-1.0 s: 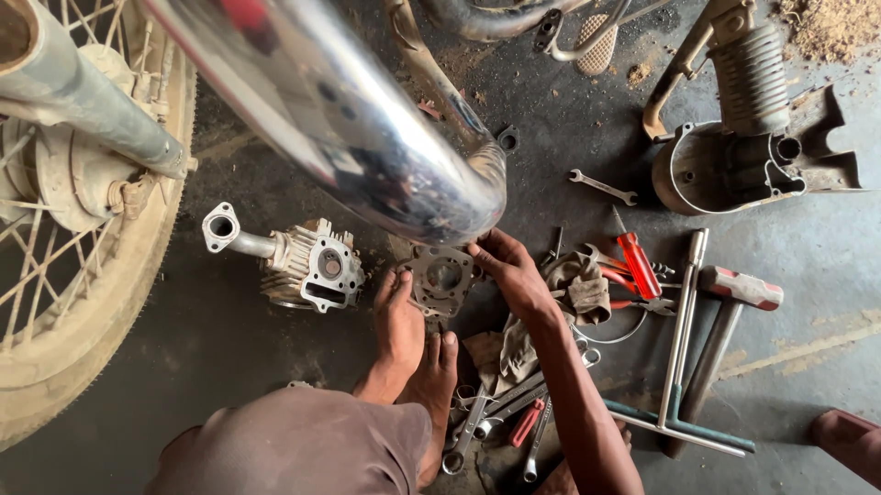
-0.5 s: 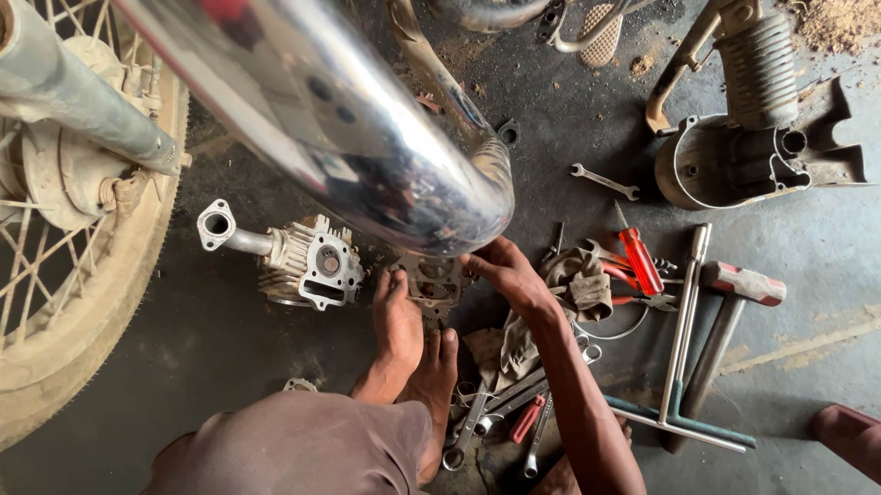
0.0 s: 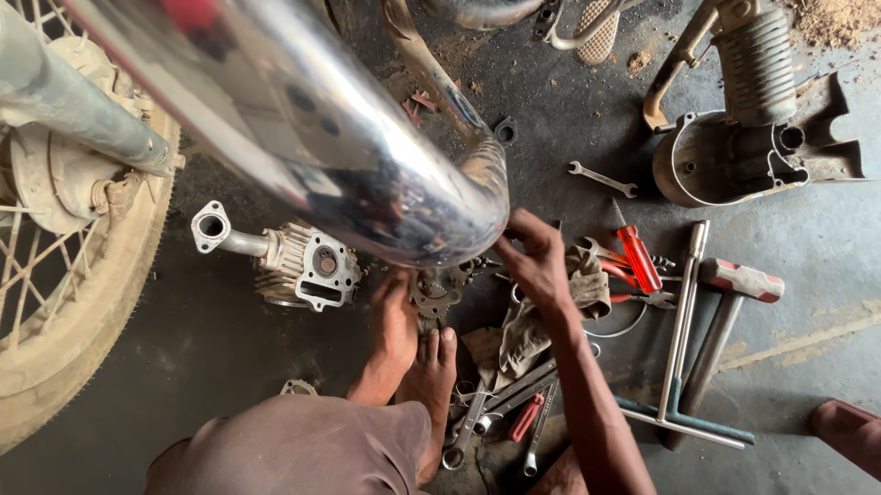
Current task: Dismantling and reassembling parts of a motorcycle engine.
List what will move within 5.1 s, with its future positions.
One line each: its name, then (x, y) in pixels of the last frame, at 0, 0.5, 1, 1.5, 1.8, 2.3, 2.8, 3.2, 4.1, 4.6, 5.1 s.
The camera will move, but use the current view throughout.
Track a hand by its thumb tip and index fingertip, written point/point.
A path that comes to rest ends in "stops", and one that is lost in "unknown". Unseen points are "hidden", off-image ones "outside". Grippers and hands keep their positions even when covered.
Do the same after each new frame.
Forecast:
grey metal engine cylinder block: (440, 269) (423, 266) (447, 301) hidden hidden hidden hidden (455, 303) (452, 306) hidden hidden
left hand: (403, 275)/(413, 263) (402, 269)/(404, 261) (427, 288)/(423, 291) (413, 288)/(418, 286) (413, 292)/(412, 281) (400, 291)/(395, 275) (427, 294)/(436, 291) (431, 294)/(432, 292) (427, 288)/(431, 281) (413, 285)/(415, 273) (415, 291)/(414, 281)
right hand: (485, 242)/(482, 225) (462, 295)/(449, 275) (484, 258)/(485, 224) (478, 257)/(480, 234) (494, 256)/(495, 236) (496, 252)/(503, 199) (466, 254)/(468, 225) (475, 249)/(469, 238) (459, 279)/(481, 234) (463, 282)/(478, 243) (470, 274)/(474, 246)

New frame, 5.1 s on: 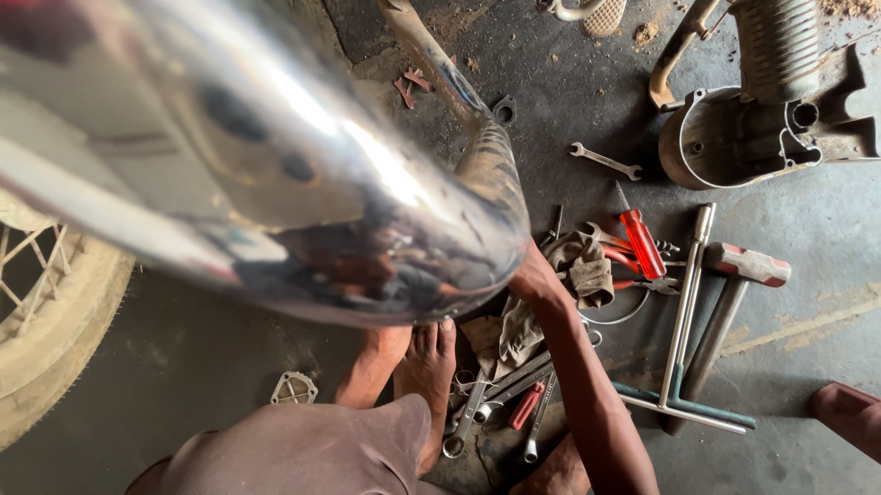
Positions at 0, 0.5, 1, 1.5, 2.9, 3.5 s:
left hand: (415, 289)/(414, 279) (413, 288)/(412, 280) (407, 284)/(407, 278) (408, 284)/(409, 282) (383, 288)/(374, 297) (379, 296)/(369, 286)
right hand: (472, 270)/(476, 240) (478, 258)/(475, 240) (483, 246)/(483, 205) (483, 265)/(468, 228) (471, 260)/(462, 235) (471, 256)/(463, 223)

